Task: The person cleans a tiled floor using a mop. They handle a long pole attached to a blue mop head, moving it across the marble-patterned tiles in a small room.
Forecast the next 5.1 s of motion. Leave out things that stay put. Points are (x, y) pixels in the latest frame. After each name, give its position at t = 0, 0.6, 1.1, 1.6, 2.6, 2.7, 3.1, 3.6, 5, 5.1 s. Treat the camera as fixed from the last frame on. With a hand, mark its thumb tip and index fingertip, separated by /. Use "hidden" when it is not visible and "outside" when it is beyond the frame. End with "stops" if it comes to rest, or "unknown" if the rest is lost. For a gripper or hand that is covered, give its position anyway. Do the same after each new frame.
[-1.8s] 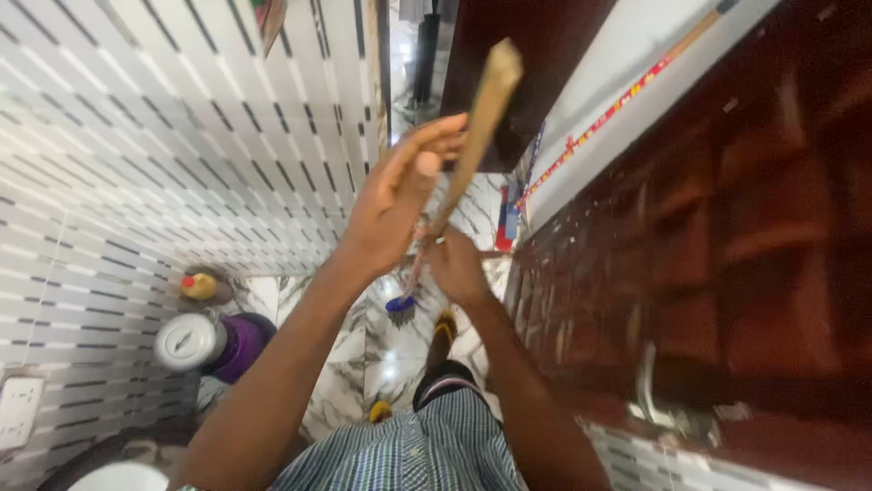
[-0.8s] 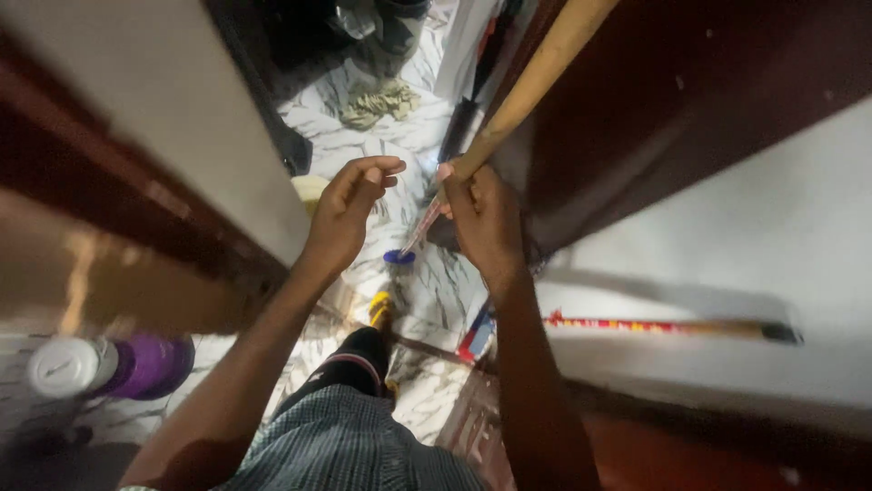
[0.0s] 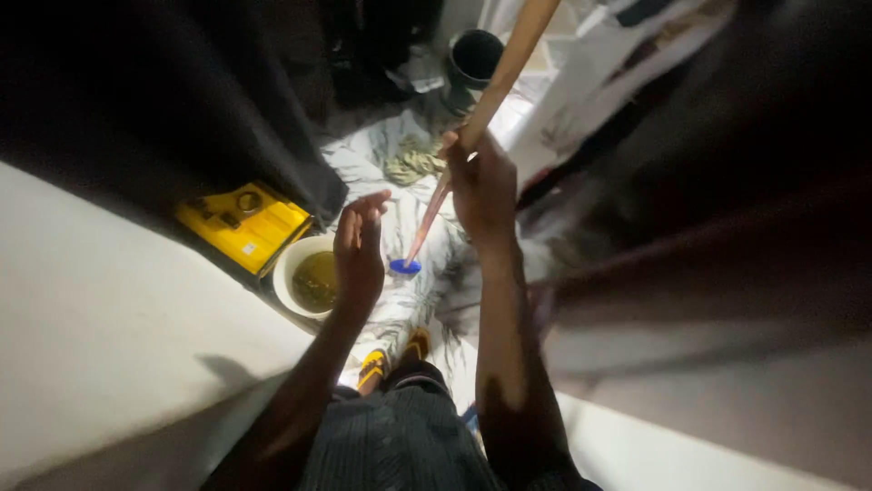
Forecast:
long-handled mop with blue head: (456, 164) (482, 26) outside outside outside outside outside outside outside outside
left hand: (372, 216)/(382, 204) (486, 5)/outside outside outside outside outside outside outside outside outside
right hand: (448, 136)/(452, 141) (474, 13)/(475, 2) outside outside outside outside outside outside outside outside

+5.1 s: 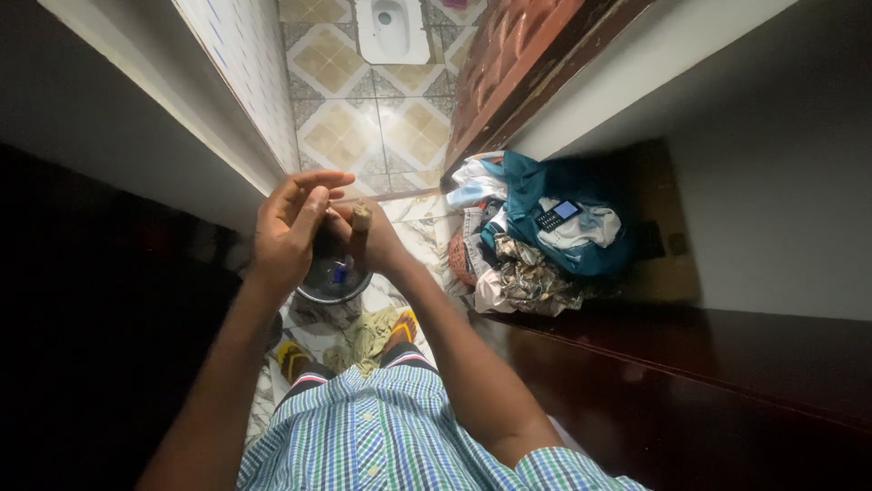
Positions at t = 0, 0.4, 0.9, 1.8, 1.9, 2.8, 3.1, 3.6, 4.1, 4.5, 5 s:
long-handled mop with blue head: (357, 237) (344, 233) (325, 238) (329, 240) (327, 242) (346, 268) (365, 274) (396, 263) (416, 226) (392, 190) (407, 155)
left hand: (319, 191)/(335, 178) (322, 193)/(353, 190) (312, 203)/(329, 204) (227, 237)/(237, 222) (233, 244)/(244, 231) (354, 238)/(363, 237) (378, 243)/(386, 238) (416, 233)/(422, 229) (451, 203)/(451, 195) (429, 149)/(428, 146) (437, 113)/(442, 109)
right hand: (325, 214)/(328, 227) (323, 215)/(325, 213) (303, 235)/(301, 209) (308, 195)/(314, 225) (307, 205)/(309, 233) (316, 251)/(314, 236) (333, 259)/(327, 246) (360, 252)/(356, 229) (387, 207)/(385, 186) (385, 165)/(385, 158) (397, 152)/(399, 143)

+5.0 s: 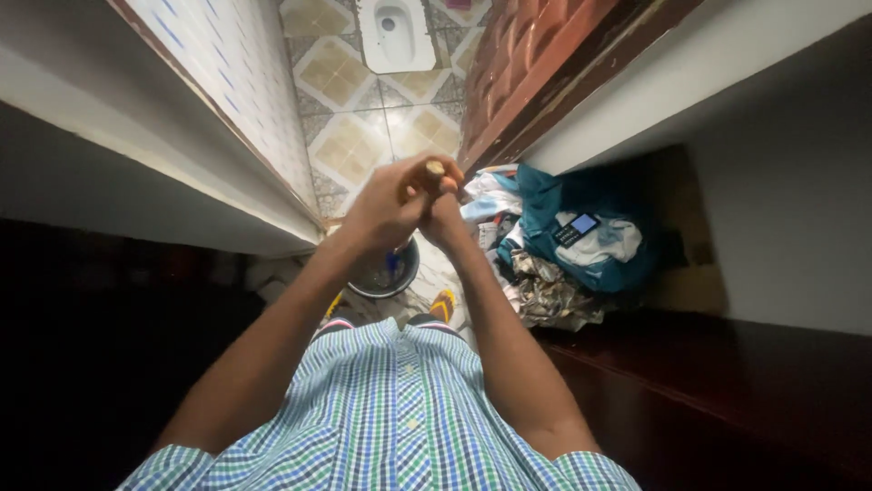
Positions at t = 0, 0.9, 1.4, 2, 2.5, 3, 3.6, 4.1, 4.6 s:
long-handled mop with blue head: (420, 207) (423, 217) (429, 213) (421, 230) (406, 214) (409, 230) (410, 236) (431, 210) (474, 202)
left hand: (451, 185)/(455, 177) (472, 169)/(470, 158) (474, 185)/(466, 163) (455, 198)/(457, 192) (451, 184)/(435, 165) (423, 220)/(428, 199) (436, 216)/(410, 215) (380, 227)/(381, 211) (428, 246)/(434, 227)
right hand: (408, 194)/(410, 184) (395, 222)/(390, 216) (397, 213)/(393, 207) (393, 231)/(389, 225) (392, 215)/(392, 228) (391, 242)/(381, 234) (386, 243)/(383, 224) (417, 193)/(416, 217) (483, 156)/(472, 189)

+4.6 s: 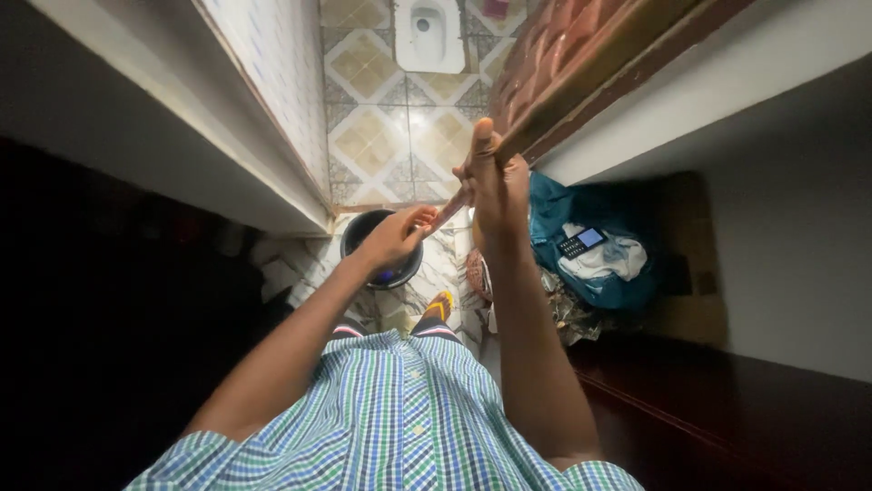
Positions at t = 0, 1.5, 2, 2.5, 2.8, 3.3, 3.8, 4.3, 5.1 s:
long-handled mop with blue head: (477, 180) (551, 190) (569, 196) (581, 177) (585, 172) (581, 186) (578, 187) (597, 185) (598, 181)
left hand: (429, 230)/(438, 212) (393, 218)/(397, 198) (383, 267)/(375, 204) (387, 251)/(382, 200) (391, 250)/(380, 199) (404, 268)/(388, 202) (407, 264)/(393, 211) (414, 239)/(405, 215) (412, 225)/(406, 222)
right hand: (491, 133)/(476, 168) (451, 211)/(442, 217) (497, 194)/(474, 204) (531, 170)/(507, 182) (541, 163)/(525, 166) (498, 173)/(485, 209) (511, 168)/(494, 209) (535, 160)/(518, 204) (539, 153)/(523, 201)

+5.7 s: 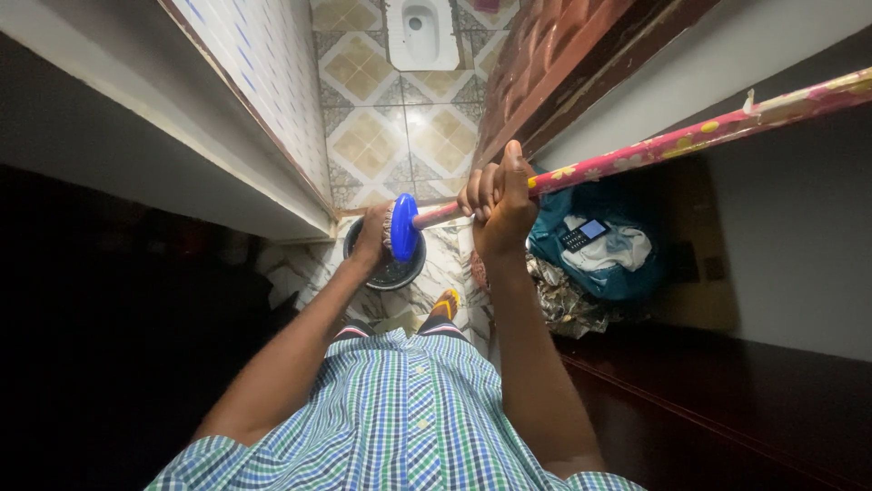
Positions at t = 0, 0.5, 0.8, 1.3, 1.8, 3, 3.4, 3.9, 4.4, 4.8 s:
long-handled mop with blue head: (589, 169) (588, 169) (595, 164) (600, 165) (602, 168) (608, 162) (611, 163) stops
left hand: (400, 215)/(403, 221) (408, 226)/(407, 220) (411, 229)/(412, 212) (411, 236)/(409, 230) (402, 221)/(398, 225) (402, 241)/(398, 211) (402, 236)/(403, 222) (400, 222)/(399, 219) stops
right hand: (520, 147)/(510, 199) (523, 146)/(511, 199) (537, 140)/(521, 191) (547, 138)/(532, 191) (547, 141)/(533, 193) (562, 133)/(547, 187) (569, 129)/(553, 184) (574, 128)/(559, 184) stops

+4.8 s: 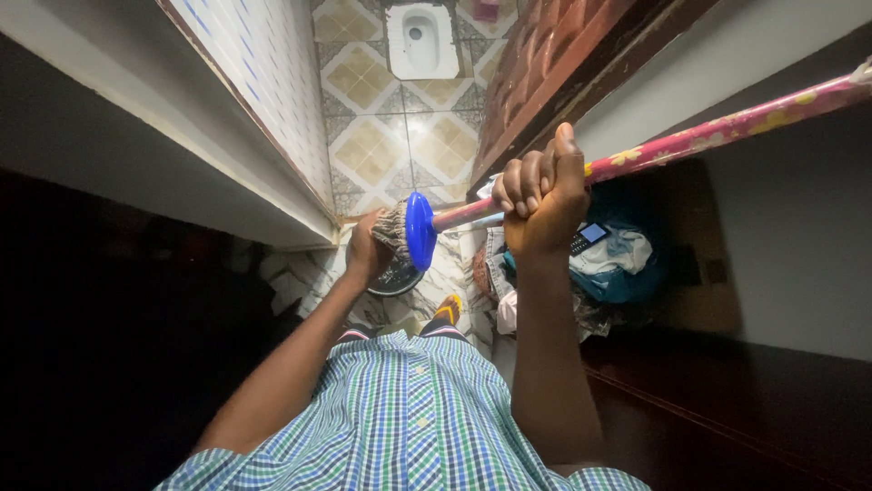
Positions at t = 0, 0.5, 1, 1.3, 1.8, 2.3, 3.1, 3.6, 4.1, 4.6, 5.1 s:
left hand: (400, 224)/(397, 221) (394, 246)/(395, 228) (392, 227)/(390, 229) (393, 226)/(393, 227) (391, 226)/(392, 221) (395, 229)/(396, 199) (429, 228)/(423, 221) (425, 224)/(421, 221) (418, 224)/(430, 205) (414, 235)/(408, 212) (404, 219)/(398, 215)
right hand: (573, 130)/(558, 187) (575, 131)/(561, 188) (579, 132)/(566, 189) (579, 131)/(566, 188) (577, 129)/(565, 186) (571, 129)/(560, 184) (564, 128)/(554, 183) (556, 127)/(545, 184) (539, 128)/(534, 187) (555, 127)/(546, 185) (547, 128)/(541, 183)

